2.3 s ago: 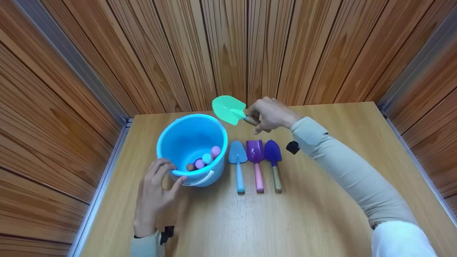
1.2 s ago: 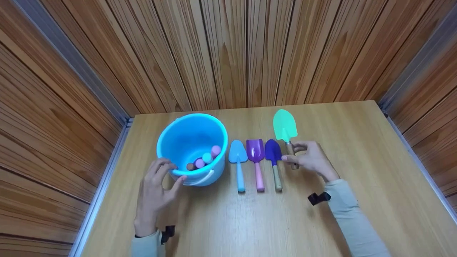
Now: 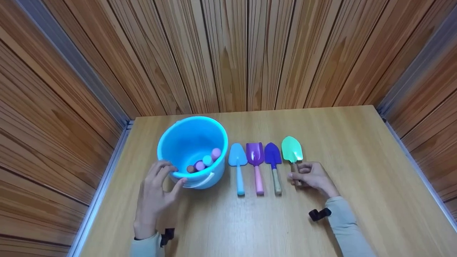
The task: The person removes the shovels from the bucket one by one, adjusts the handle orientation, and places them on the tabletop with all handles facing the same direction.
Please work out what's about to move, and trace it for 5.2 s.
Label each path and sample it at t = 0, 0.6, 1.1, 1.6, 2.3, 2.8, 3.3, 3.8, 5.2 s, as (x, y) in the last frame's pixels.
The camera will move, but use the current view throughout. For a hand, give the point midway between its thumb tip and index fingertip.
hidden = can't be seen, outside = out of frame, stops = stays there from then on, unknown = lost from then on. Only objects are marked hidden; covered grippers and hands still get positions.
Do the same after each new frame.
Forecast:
right hand: (295, 172) (295, 171) (293, 170) (295, 172) (294, 173) (294, 173) (296, 160) (260, 130) unknown

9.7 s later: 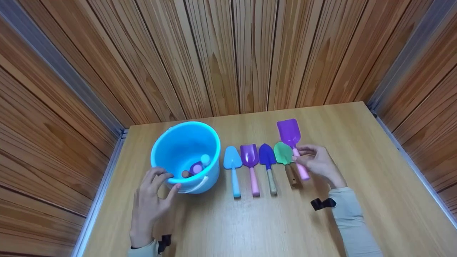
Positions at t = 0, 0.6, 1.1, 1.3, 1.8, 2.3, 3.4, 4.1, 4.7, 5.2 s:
purple square shovel with pink handle: (294, 148) (299, 149) (301, 151) (303, 152) (305, 157) (302, 158) (303, 160) (303, 160) (295, 168) (295, 168)
right hand: (298, 153) (303, 155) (305, 157) (307, 158) (309, 161) (308, 162) (311, 170) (310, 169) (288, 147) (236, 126)

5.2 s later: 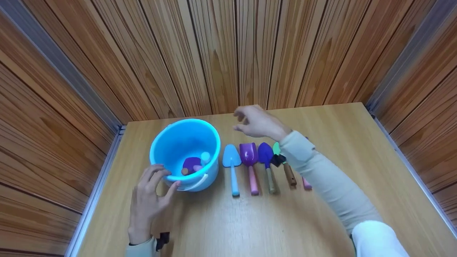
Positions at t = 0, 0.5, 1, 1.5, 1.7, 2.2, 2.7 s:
light blue rounded shovel: (205, 158) (205, 158) (208, 151) (211, 145) (212, 143) (209, 146) hidden
right hand: (237, 124) (198, 148) (201, 162) (197, 165) (194, 163) (205, 146) unknown

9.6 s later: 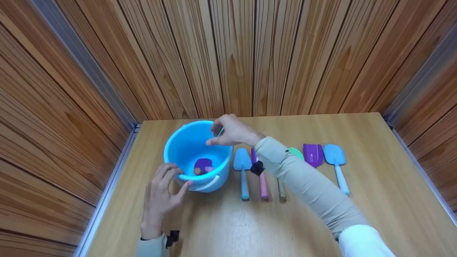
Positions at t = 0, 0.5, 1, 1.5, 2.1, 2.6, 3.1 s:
purple pointed trowel with pink handle: (206, 168) (206, 168) (205, 168) (205, 163) (211, 155) (217, 142) hidden
right hand: (212, 138) (195, 161) (203, 168) (205, 162) (216, 157) (227, 147) unknown

